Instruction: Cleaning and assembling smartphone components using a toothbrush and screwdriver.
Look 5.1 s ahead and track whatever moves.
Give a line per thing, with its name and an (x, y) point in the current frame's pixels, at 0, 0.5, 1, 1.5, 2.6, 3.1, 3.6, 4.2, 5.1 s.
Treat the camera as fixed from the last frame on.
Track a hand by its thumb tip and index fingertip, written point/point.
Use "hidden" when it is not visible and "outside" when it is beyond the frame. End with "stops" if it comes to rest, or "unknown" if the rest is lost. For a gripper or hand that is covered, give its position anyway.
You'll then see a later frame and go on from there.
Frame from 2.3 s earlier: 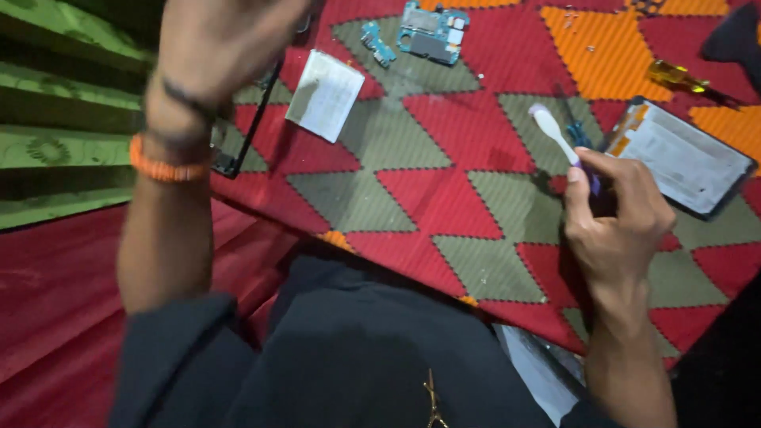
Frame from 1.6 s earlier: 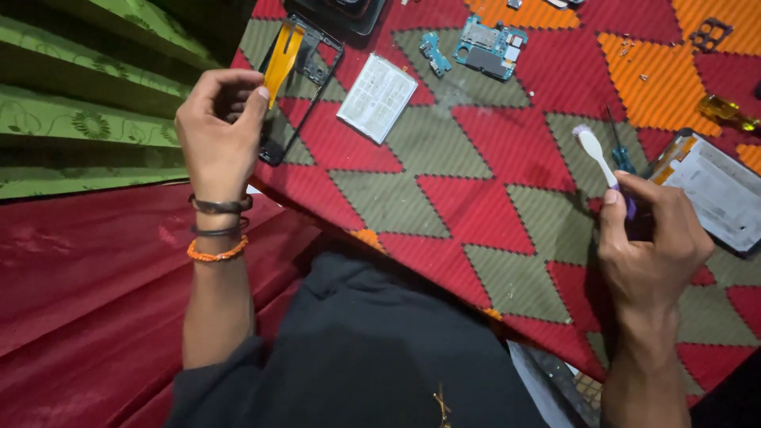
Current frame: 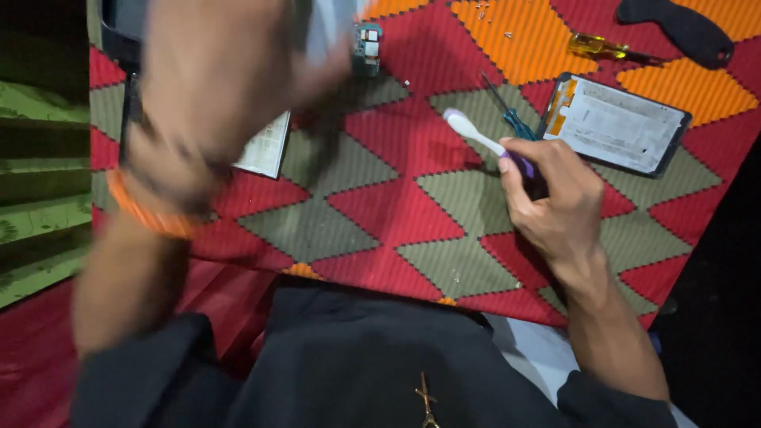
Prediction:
white and purple toothbrush: (502, 152) (530, 148) (485, 173) (482, 151) (451, 175) (479, 163) (474, 149) (477, 171) (474, 172)
right hand: (508, 156)/(506, 148) (531, 148)/(533, 139) (492, 176)/(492, 165) (492, 159)/(491, 149) (468, 175)/(469, 167) (488, 171)/(490, 161) (485, 156)/(485, 144) (487, 174)/(487, 164) (482, 182)/(484, 169)

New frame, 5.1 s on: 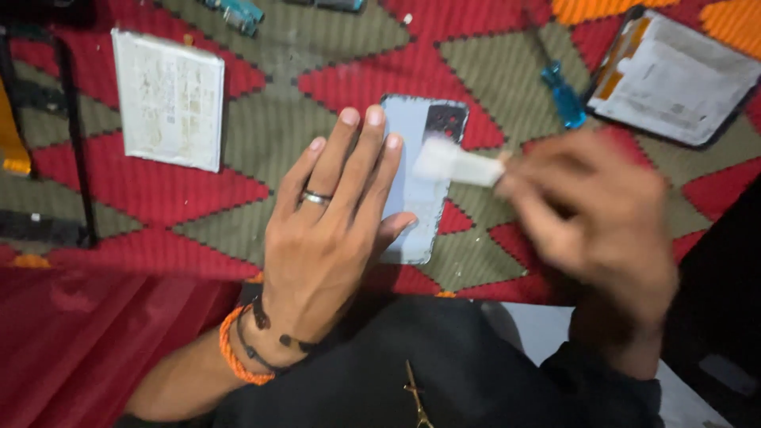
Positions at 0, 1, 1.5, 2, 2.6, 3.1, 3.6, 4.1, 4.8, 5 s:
white and purple toothbrush: (497, 174) (679, 153) (569, 220) (558, 211) (558, 211) (558, 211) (558, 211) (558, 211) (540, 211) (573, 189)
light blue phone back cover: (415, 182) (407, 187) (392, 171) (401, 150) (408, 148) (423, 134) (431, 140) stops
blue-handled screwdriver: (553, 76) (553, 76) (553, 76) (548, 80) (624, 129) (630, 242) (649, 131) (642, 126) (580, 135) (580, 135)
left hand: (426, 215)/(396, 131) (436, 252)/(384, 180) (359, 221)/(407, 178) (406, 199)/(378, 150) (348, 215)/(407, 148) (385, 192)/(423, 129) (414, 195)/(413, 145) (414, 188)/(419, 140) (411, 199)/(430, 118) (418, 192)/(429, 120)
right hand: (502, 180)/(506, 163) (682, 163)/(693, 137) (566, 218)/(572, 207) (542, 92)/(558, 58) (640, 133)/(640, 61) (601, 224)/(587, 193) (624, 135)/(650, 149) (635, 129)/(661, 131) (538, 219)/(546, 208) (588, 196)/(580, 187)

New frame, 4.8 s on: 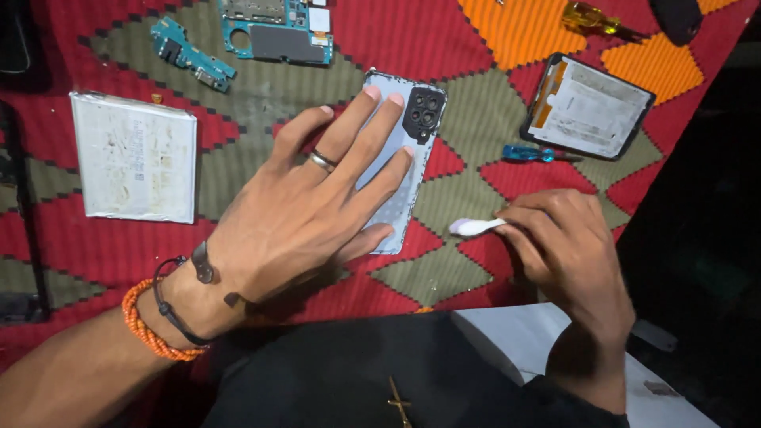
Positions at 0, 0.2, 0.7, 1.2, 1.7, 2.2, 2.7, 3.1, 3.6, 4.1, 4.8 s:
white and purple toothbrush: (502, 222) (528, 203) (508, 144) (468, 137) (458, 131) (533, 103) (526, 88) (526, 110) (526, 110) (526, 110) (670, 144)
blue-handled screwdriver: (541, 155) (541, 155) (541, 155) (541, 155) (541, 155) (541, 155) (541, 155) (541, 155) (542, 201) (557, 147) (645, 171)
left hand: (385, 222)/(397, 148) (391, 215)/(397, 150) (386, 216)/(396, 144) (397, 198)/(398, 111) (407, 196)/(400, 104) (403, 199)/(392, 113) (389, 223)/(386, 136) (381, 233)/(388, 129) (395, 223)/(398, 141) (383, 226)/(403, 136) (394, 225)/(402, 143)
right hand: (497, 228)/(503, 217) (537, 205)/(529, 197) (500, 155)/(505, 129) (480, 148)/(473, 121) (477, 153)/(463, 130) (538, 114)/(534, 95) (517, 93)/(526, 64) (496, 176)/(507, 144) (589, 198)/(612, 184) (627, 130)/(600, 130) (634, 150)/(672, 154)

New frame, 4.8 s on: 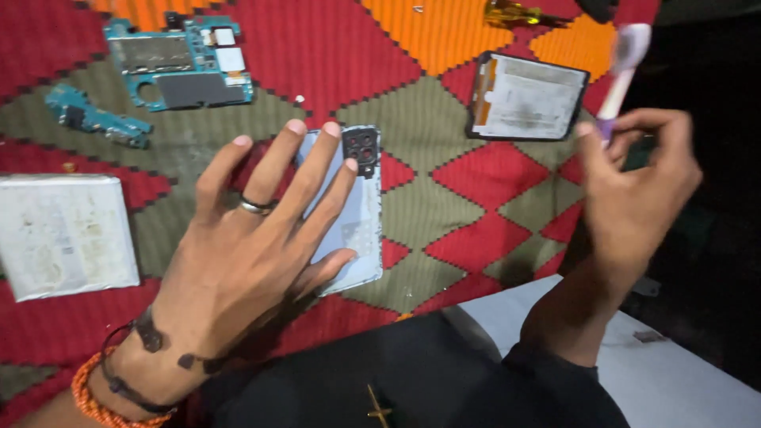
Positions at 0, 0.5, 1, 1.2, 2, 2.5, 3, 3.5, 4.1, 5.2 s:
white and purple toothbrush: (608, 119) (577, 147) stops
blue-handled screwdriver: (588, 150) (635, 152) (512, 131) (458, 109) (462, 141) (447, 83) (456, 99) (436, 67) (433, 65) (487, 195)
left hand: (352, 243)/(345, 162) (358, 247)/(349, 160) (347, 241)/(341, 160) (355, 221)/(347, 152) (364, 227)/(355, 153) (362, 221)/(357, 147) (368, 226)/(358, 150) (353, 210)/(361, 149) (365, 225)/(362, 154) (369, 222)/(373, 163)
right hand: (577, 128)/(611, 129) (615, 150)/(625, 124) (549, 106)/(538, 100) (467, 79)/(491, 74) (475, 158)/(455, 126) (445, 38)/(465, 40) (466, 65)/(492, 46) (424, 21)/(441, 22) (420, 19)/(435, 16) (526, 194)/(513, 184)

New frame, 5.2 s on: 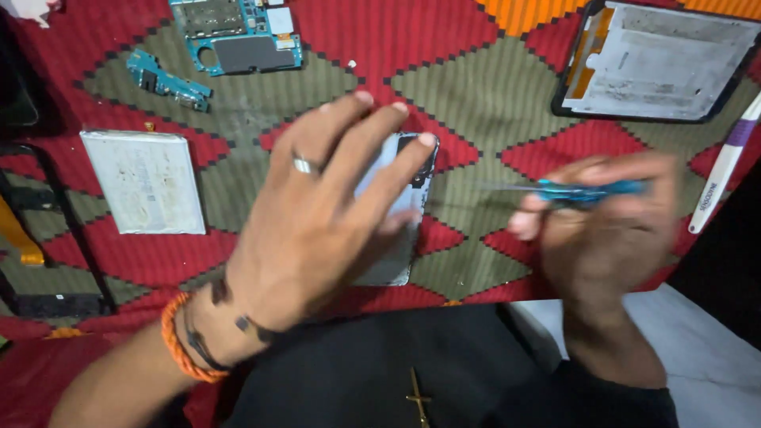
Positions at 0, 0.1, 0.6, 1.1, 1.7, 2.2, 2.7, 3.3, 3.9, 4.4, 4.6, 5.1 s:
blue-handled screwdriver: (561, 190) (523, 184) (499, 236) (468, 239) (460, 229) (463, 234) (462, 224) (486, 204) (486, 206) (469, 226) (465, 229) (500, 228)
left hand: (415, 205)/(421, 142) (428, 222)/(425, 158) (409, 241)/(395, 169) (394, 212)/(399, 183) (382, 206)/(398, 182) (380, 204)/(396, 183) (378, 204)/(397, 182) (388, 210)/(407, 184) (400, 210)/(401, 185) (401, 212)/(408, 188) stops
right hand: (611, 197)/(599, 181) (534, 194)/(566, 191) (474, 225)/(489, 215) (459, 224)/(459, 227) (445, 216)/(451, 218) (453, 216)/(450, 223) (454, 207)/(449, 220) (453, 196)/(461, 203) (457, 197)/(465, 201) (464, 213)/(459, 215) (459, 215)/(455, 214) (480, 210)/(483, 205)

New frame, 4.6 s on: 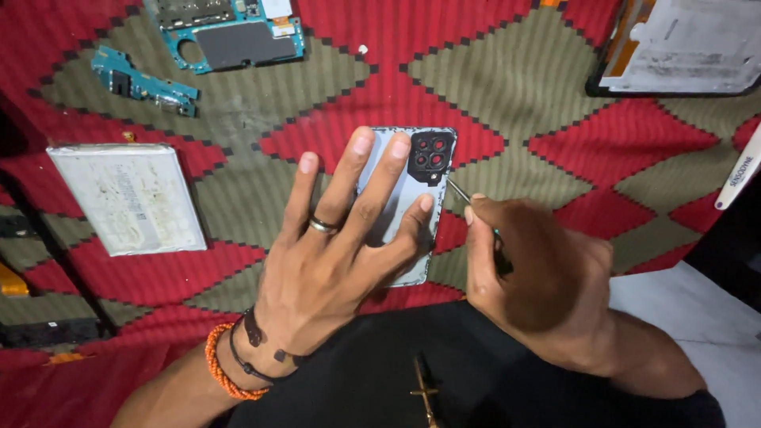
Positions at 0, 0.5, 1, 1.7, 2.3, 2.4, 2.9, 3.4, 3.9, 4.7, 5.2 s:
blue-handled screwdriver: (489, 226) (528, 224) (561, 196) (578, 194) (578, 194) (579, 197) (574, 193) (577, 206) (571, 201) (568, 163) (493, 196)
left hand: (412, 215)/(432, 190) (415, 211)/(430, 188) (431, 241)/(421, 180) (391, 230)/(416, 217) (579, 425)/(625, 405) (576, 424)/(622, 408) outside (425, 286)/(439, 280) (427, 291)/(400, 241) (424, 283)/(407, 225) (414, 273)/(408, 209)
right hand: (481, 210)/(477, 209) (505, 205)/(507, 198) (550, 214)/(550, 184) (567, 201)/(556, 169) (563, 201)/(557, 167) (565, 202)/(560, 167) (559, 195)/(554, 165) (563, 209)/(595, 195) (567, 202)/(582, 194) (531, 150)/(534, 141) (460, 190)/(461, 181)

